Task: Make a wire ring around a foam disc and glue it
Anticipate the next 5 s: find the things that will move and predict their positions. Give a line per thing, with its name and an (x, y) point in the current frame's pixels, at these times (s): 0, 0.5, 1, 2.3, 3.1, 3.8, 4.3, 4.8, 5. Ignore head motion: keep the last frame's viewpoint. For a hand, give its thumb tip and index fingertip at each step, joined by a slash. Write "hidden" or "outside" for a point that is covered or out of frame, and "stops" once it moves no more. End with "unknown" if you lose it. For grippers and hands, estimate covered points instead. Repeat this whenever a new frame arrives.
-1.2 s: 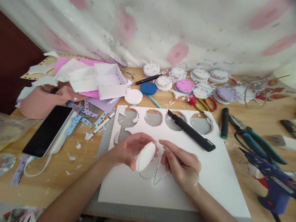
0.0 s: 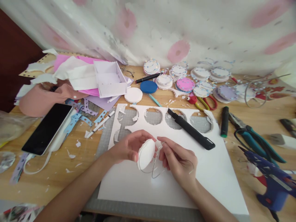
white foam disc: (146, 154) (143, 149) (142, 146) (141, 158) (151, 149) (145, 144) (142, 145) (142, 151) (142, 150)
thin silver wire: (155, 163) (160, 162) (153, 163) (146, 168) (158, 165) (165, 153) (164, 151) (164, 155) (164, 155)
left hand: (134, 161)/(155, 141) (133, 140)/(152, 142) (131, 143)/(150, 135) (136, 138)/(144, 148) (138, 152)/(152, 137) (139, 158)/(147, 129) (140, 170)/(146, 128) (138, 182)/(142, 139) (139, 181)/(144, 136)
right hand: (165, 145)/(156, 139) (166, 147)/(157, 140) (179, 151)/(160, 141) (150, 161)/(151, 161) (158, 150)/(162, 156) (160, 142)/(155, 157) (157, 172)/(155, 176) (161, 179)/(156, 181) (161, 178)/(157, 182)

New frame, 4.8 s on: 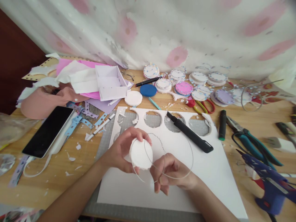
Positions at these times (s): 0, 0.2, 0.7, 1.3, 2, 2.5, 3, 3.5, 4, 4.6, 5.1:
white foam disc: (142, 154) (142, 153) (142, 154) (142, 157) (141, 160) (142, 155) (144, 155) (141, 155) (143, 157) (144, 159) (146, 159)
thin silver wire: (164, 158) (164, 158) (164, 157) (163, 159) (164, 157) (164, 148) (166, 142) (164, 142) (162, 139) (165, 145) (164, 152)
left hand: (138, 185)/(142, 142) (139, 184)/(144, 139) (140, 185)/(142, 141) (136, 191)/(142, 146) (135, 193)/(140, 149) (144, 175)/(143, 145) (144, 173)/(144, 145) (141, 177)/(142, 146) (141, 178)/(143, 146) (141, 181)/(145, 148) (142, 182)/(148, 148)
right hand: (160, 181)/(156, 184) (160, 181)/(156, 185) (162, 179)/(158, 184) (161, 187)/(158, 191) (162, 185)/(159, 190) (167, 176)/(162, 188) (171, 166)/(168, 174) (164, 163)/(165, 170) (161, 158)/(165, 168) (160, 153)/(163, 164) (157, 152)/(160, 164)

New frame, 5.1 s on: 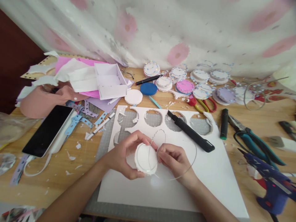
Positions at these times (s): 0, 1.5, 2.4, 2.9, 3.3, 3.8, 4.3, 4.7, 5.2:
white foam disc: (146, 159) (149, 160) (151, 160) (151, 160) (154, 159) (149, 157) (152, 149) (152, 152) (151, 150)
thin silver wire: (165, 151) (162, 157) (154, 166) (150, 165) (161, 160) (164, 150) (169, 152) (169, 156) (166, 160)
left hand: (142, 182)/(148, 148) (135, 136)/(134, 138) (140, 157)/(133, 158) (139, 158)/(136, 158) (141, 153)/(136, 162) (144, 185)/(154, 146) (142, 147)/(147, 153) (142, 151)/(141, 159) (145, 151)/(145, 156)
right hand: (157, 151)/(161, 164) (158, 157)/(166, 170) (159, 156)/(168, 167) (159, 155)/(168, 167) (162, 152)/(170, 164) (159, 153)/(164, 164) (151, 167)/(152, 177) (152, 169)/(159, 181) (150, 167)/(157, 176)

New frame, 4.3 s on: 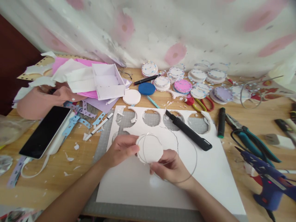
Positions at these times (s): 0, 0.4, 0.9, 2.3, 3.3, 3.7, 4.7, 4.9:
white foam disc: (149, 149) (150, 152) (148, 150) (144, 165) (145, 164) (145, 166) (147, 153) (146, 166)
thin silver wire: (166, 151) (167, 156) (163, 159) (155, 172) (156, 173) (156, 174) (156, 170) (155, 182)
left hand: (140, 147)/(145, 153) (140, 151)/(139, 159) (143, 151)/(143, 156) (140, 169)/(131, 171) (139, 165)/(131, 169) (139, 169)/(133, 172) (140, 149)/(131, 156) (140, 157)/(128, 161)
right hand: (149, 166)/(150, 176) (150, 169)/(157, 180) (148, 166)/(155, 175) (157, 170)/(159, 170) (156, 166)/(161, 168) (156, 167)/(163, 169) (158, 150)/(162, 163) (157, 155)/(158, 163)

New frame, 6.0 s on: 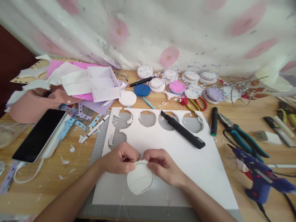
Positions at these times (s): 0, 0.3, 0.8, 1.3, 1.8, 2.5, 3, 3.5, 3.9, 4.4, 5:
white foam disc: (140, 178) (140, 176) (140, 176) (148, 160) (148, 158) (138, 144) (139, 149) (139, 151) (133, 146) (138, 150) (143, 169)
thin silver wire: (150, 186) (150, 186) (149, 185) (159, 176) (155, 160) (151, 134) (150, 142) (146, 143) (144, 146) (148, 145) (147, 147)
left hand: (137, 167)/(123, 164) (137, 167)/(123, 163) (137, 167)/(123, 164) (135, 161)/(145, 148) (137, 176)/(146, 139) (137, 158)/(142, 129) (137, 164)/(144, 134) (136, 168)/(145, 137) (127, 148)/(144, 132) (132, 141)/(146, 145) (137, 151)/(141, 157)
right hand: (147, 165)/(148, 169) (148, 164)/(149, 167) (144, 163)/(148, 168) (151, 147)/(148, 153) (159, 140)/(145, 143) (150, 154)/(154, 156) (150, 155)/(152, 149) (147, 160)/(147, 146) (154, 154)/(154, 148) (155, 155)/(154, 155) (155, 152)/(153, 150)

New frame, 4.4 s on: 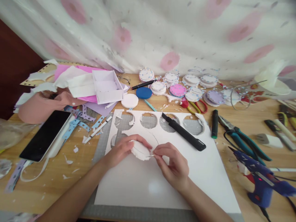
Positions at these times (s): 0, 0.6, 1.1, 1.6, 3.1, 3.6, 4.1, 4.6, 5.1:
white foam disc: (141, 150) (145, 169) (145, 166) (145, 167) (148, 176) (143, 177) (144, 176) (144, 165) (146, 153)
thin silver wire: (150, 146) (149, 147) (150, 146) (150, 149) (149, 157) (151, 167) (155, 176) (148, 150) (157, 154)
left hand: (135, 142)/(148, 146) (140, 151)/(143, 157) (142, 153)/(142, 158) (143, 153)/(142, 159) (149, 157)/(142, 163) (145, 158)/(141, 164) (145, 159)/(145, 164) (142, 152)/(142, 157) (137, 160)/(151, 136)
right hand: (157, 156)/(156, 156) (157, 153)/(155, 150) (156, 153)/(153, 153) (158, 153)/(152, 155) (155, 157)/(152, 157) (153, 162)/(152, 163) (150, 161)/(160, 166) (150, 152)/(151, 153) (157, 170)/(154, 174)

